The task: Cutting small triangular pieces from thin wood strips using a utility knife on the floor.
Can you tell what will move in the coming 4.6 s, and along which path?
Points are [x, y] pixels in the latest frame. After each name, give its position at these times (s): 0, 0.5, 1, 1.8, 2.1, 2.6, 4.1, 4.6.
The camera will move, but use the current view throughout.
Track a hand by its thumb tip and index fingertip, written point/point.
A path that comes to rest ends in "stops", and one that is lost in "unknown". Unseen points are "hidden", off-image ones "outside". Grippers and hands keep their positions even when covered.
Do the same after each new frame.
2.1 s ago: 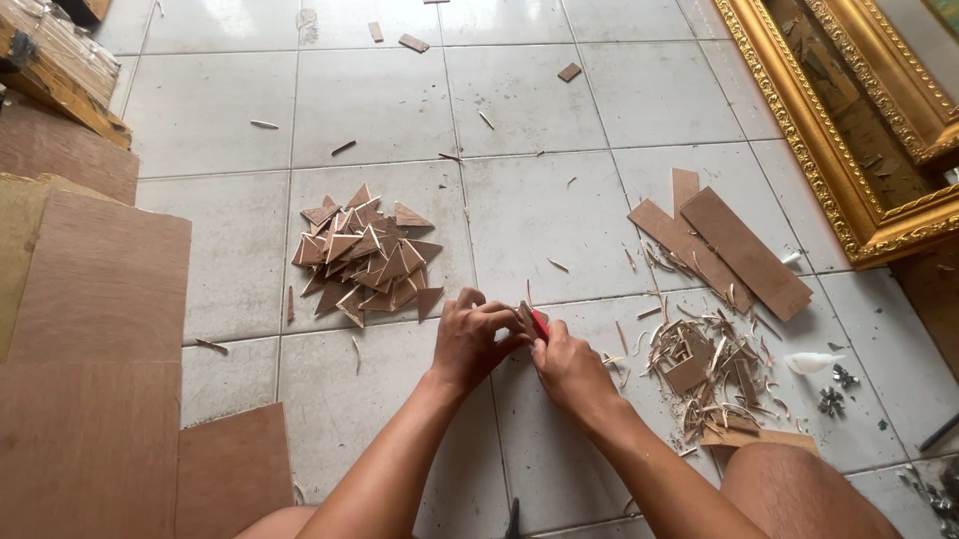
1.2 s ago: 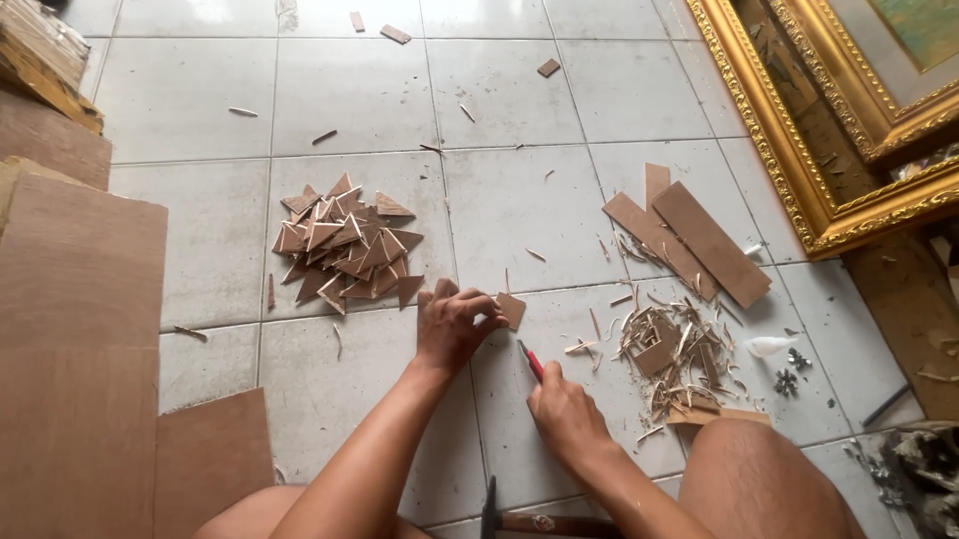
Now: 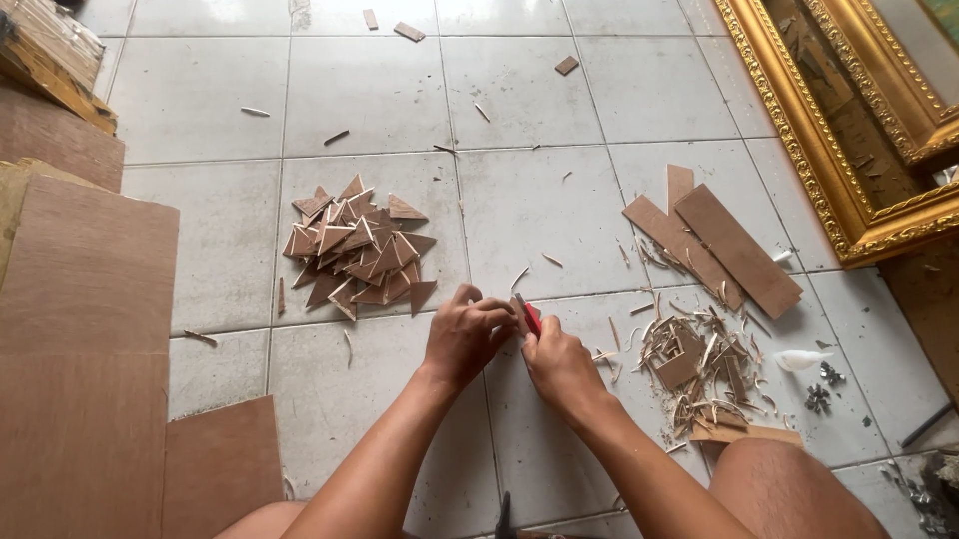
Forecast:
red utility knife: [532, 317] [529, 316] [559, 384] [573, 303] [605, 302] [582, 309] [545, 360] [545, 361]
small thin wood piece: [518, 314] [516, 315] [523, 318] [542, 321] [527, 309] [542, 320] [509, 325] [511, 326]
small wood triangle: hidden hidden hidden [552, 323] [571, 339] hidden [572, 337] [572, 337]
left hand: [508, 325]/[506, 329] [519, 325]/[507, 322] [522, 326]/[506, 328] [543, 329]/[538, 325] [530, 303]/[524, 300] [548, 293]/[547, 330] [500, 329]/[512, 333] [500, 330]/[513, 334]
right hand: [534, 335]/[542, 335] [531, 337]/[542, 341] [569, 408]/[577, 414] [554, 326]/[561, 329] [570, 327]/[586, 332] [549, 324]/[556, 324] [544, 379]/[552, 381] [542, 381]/[550, 384]

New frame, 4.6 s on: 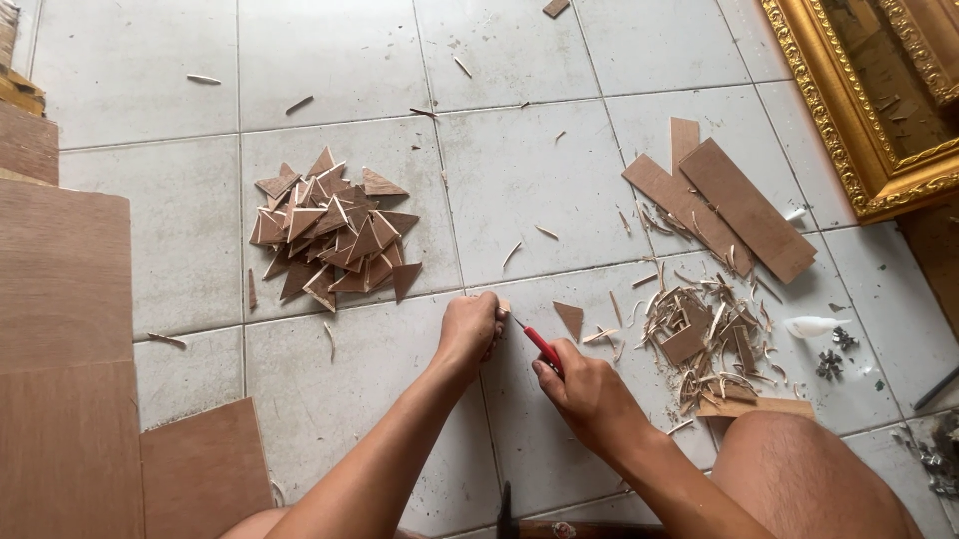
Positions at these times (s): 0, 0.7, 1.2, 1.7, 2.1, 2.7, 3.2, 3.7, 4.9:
red utility knife: [541, 343] [543, 346] [545, 348] [539, 343] [540, 346] [574, 319] [591, 300] [554, 338] [554, 335]
small thin wood piece: [502, 308] [505, 313] [505, 311] [507, 313] [504, 315] [529, 325] [549, 305] [510, 306] [510, 308]
left hand: [491, 313]/[505, 318] [494, 311]/[509, 321] [493, 313]/[505, 323] [495, 312]/[509, 324] [498, 309]/[510, 326] [527, 326]/[523, 339] [555, 329]/[558, 334] [505, 314]/[506, 324] [502, 309]/[505, 322]
right hand: [538, 365]/[547, 367] [537, 365]/[556, 382] [542, 367]/[562, 383] [537, 363]/[557, 378] [542, 364]/[550, 380] [558, 329]/[550, 352] [557, 309]/[561, 334] [552, 340]/[566, 367] [551, 340]/[570, 370]

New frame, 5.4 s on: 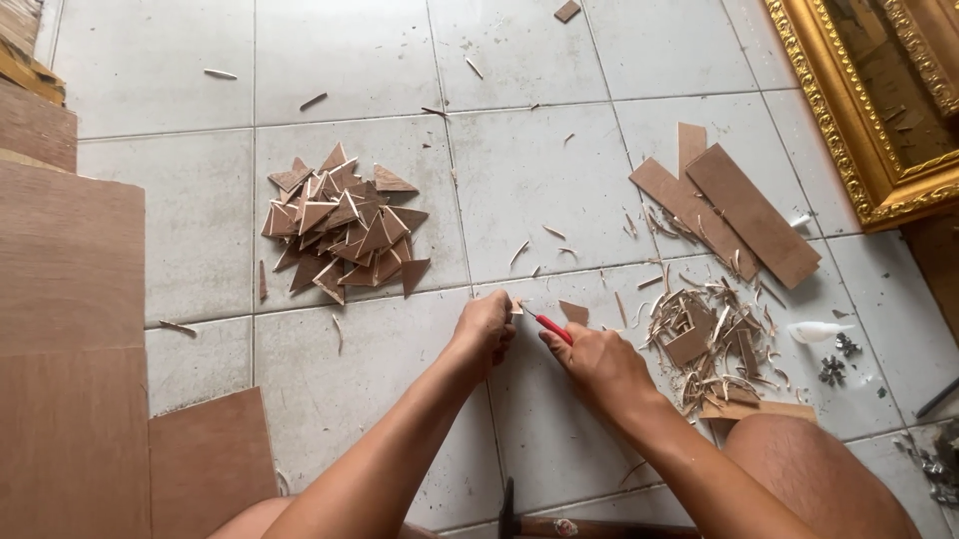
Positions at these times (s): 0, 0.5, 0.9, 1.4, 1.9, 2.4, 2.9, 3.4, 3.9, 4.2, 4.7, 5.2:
red utility knife: [551, 326] [554, 329] [563, 315] [530, 222] [588, 313] [625, 318] [582, 328] [556, 335] [598, 315] [596, 313] [602, 311] [583, 318]
small thin wood piece: [515, 308] [516, 308] [522, 306] [485, 242] hidden hidden hidden hidden hidden hidden hidden hidden
small wood triangle: [574, 313] [574, 313] [574, 313] [572, 316] [570, 319] [582, 336] [525, 311] [530, 314] [555, 313] [566, 324] [566, 325] [548, 332]
left hand: [510, 306]/[510, 319] [509, 308]/[513, 321] [518, 305]/[513, 318] [496, 303]/[547, 342] [544, 309]/[538, 319] [585, 363]/[576, 347] [519, 318]/[519, 315] [522, 309]/[522, 320] [555, 322]/[554, 316] [541, 336]/[560, 321] [556, 352]/[570, 309] [531, 331]/[555, 313]
right hand: [548, 328]/[569, 357] [549, 331]/[568, 365] [556, 318]/[565, 357] [497, 241]/[518, 255] [570, 340]/[583, 319] [590, 333]/[592, 340] [567, 339]/[578, 337] [564, 363]/[572, 357] [575, 331]/[574, 340] [570, 327]/[581, 345] [581, 332]/[594, 311] [557, 341]/[565, 320]

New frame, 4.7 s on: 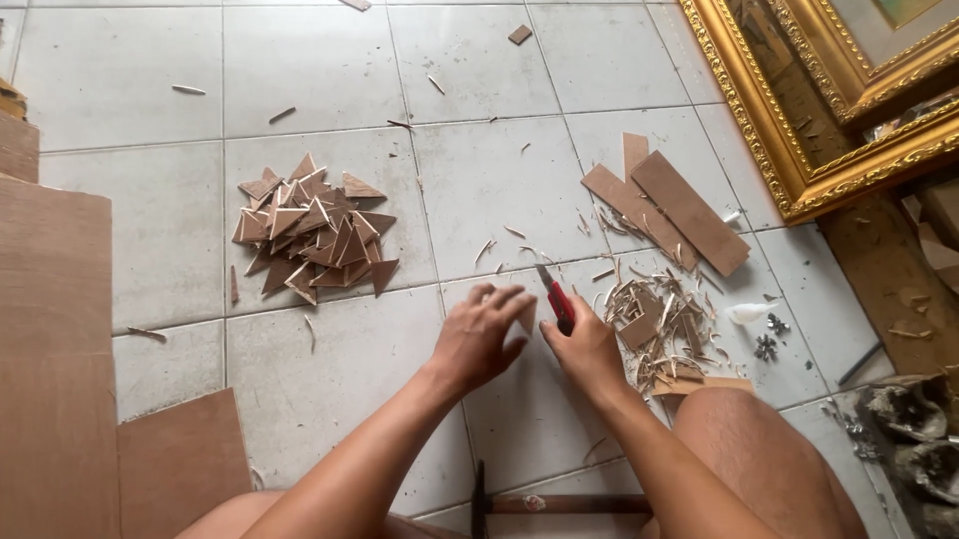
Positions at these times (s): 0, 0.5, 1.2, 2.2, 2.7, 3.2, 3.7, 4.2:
red utility knife: [559, 302] [542, 309] [534, 310] [512, 341] [504, 331] [557, 317] [566, 306] [542, 335]
small wood triangle: [526, 316] [511, 325] [502, 312] [478, 312] [479, 314] [508, 320] [529, 313] [491, 316]
left hand: [519, 341]/[529, 301] [496, 325]/[516, 306] [500, 299]/[506, 320] [466, 318]/[480, 321] [471, 312]/[484, 325] [509, 328]/[506, 341] [538, 325]/[532, 343] [490, 318]/[493, 328]
right hand: [540, 322]/[552, 304] [519, 332]/[526, 313] [509, 316]/[518, 341] [521, 362]/[533, 367] [512, 353]/[521, 354] [537, 331]/[544, 350] [533, 316]/[544, 332] [536, 334]/[551, 364]

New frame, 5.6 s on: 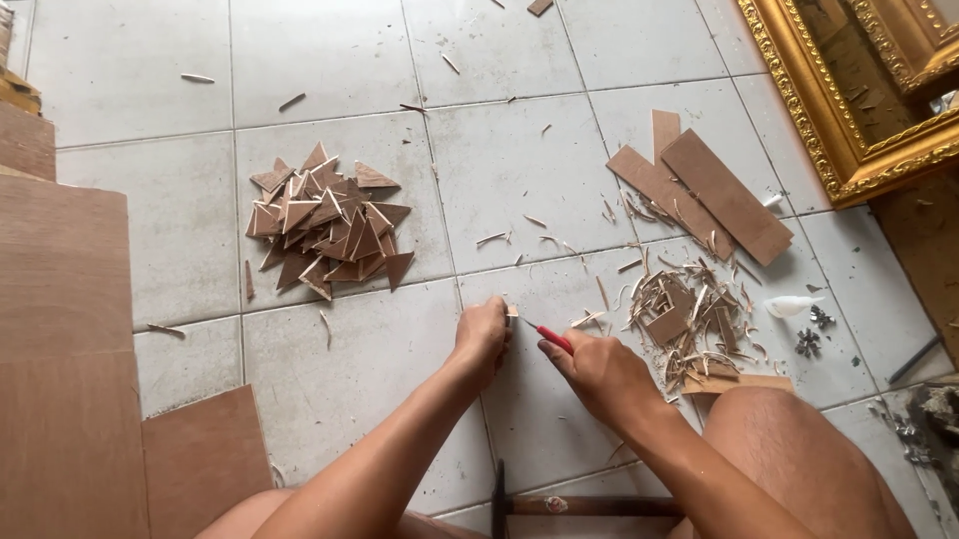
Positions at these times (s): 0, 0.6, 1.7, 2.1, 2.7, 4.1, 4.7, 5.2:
red utility knife: [553, 338] [552, 339] [567, 273] [464, 202] [675, 300] [684, 292] [703, 291] [742, 277]
small wood triangle: [511, 311] [510, 311] [530, 292] hidden hidden hidden hidden hidden
small rectangular wood piece: [667, 326] [667, 326] hidden hidden hidden [664, 312] [660, 309] [693, 298]
left hand: [502, 312]/[511, 324] [500, 312]/[511, 326] [517, 279]/[520, 315] [450, 282]/[500, 301] [520, 295]/[537, 317] [538, 293]/[541, 292] stops
right hand: [547, 340]/[567, 361] [545, 339]/[565, 361] [531, 290]/[539, 304] [439, 228]/[449, 250] [658, 332]/[676, 300] [679, 329]/[686, 293] [667, 329]/[692, 313] [710, 297]/[714, 282]

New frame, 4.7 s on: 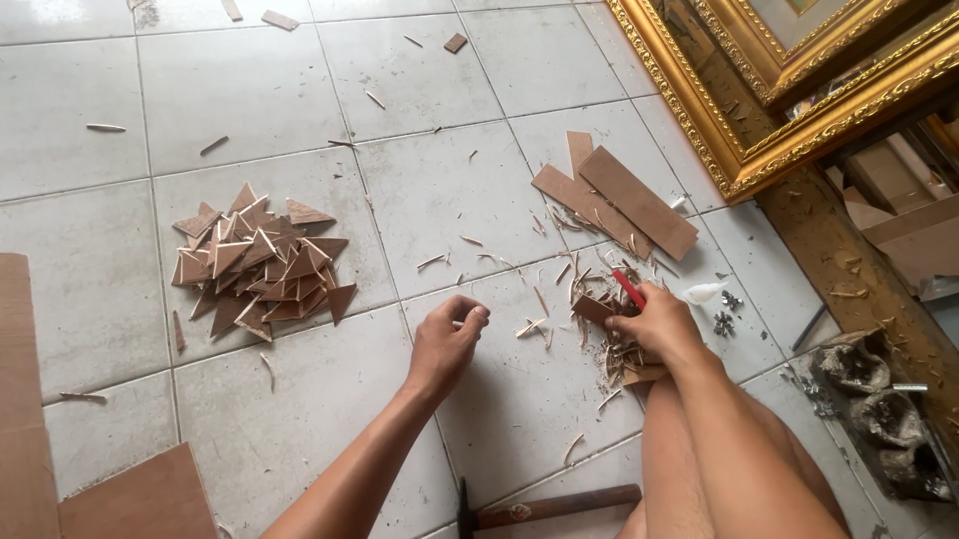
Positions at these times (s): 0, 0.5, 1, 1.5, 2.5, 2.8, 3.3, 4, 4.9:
red utility knife: [629, 289] [658, 272] [491, 340] [582, 295] [503, 316] [493, 324] [480, 314] [493, 307] [480, 318]
small rectangular wood piece: [593, 310] [618, 296] [415, 284] [470, 311] [466, 331] [472, 318] stops
left hand: [479, 309]/[484, 309] [483, 312]/[485, 311] [404, 266]/[413, 267] [460, 315]/[467, 305] [442, 344]/[454, 319] [460, 327]/[460, 329] [465, 331]/[458, 331] stops
right hand: [603, 328]/[623, 311] [633, 294]/[635, 279] [470, 348]/[458, 333] [552, 310]/[557, 296] [504, 327]/[500, 324] [492, 338]/[499, 332] [487, 329]/[497, 332] [497, 329]/[505, 331] [487, 331]/[499, 333]

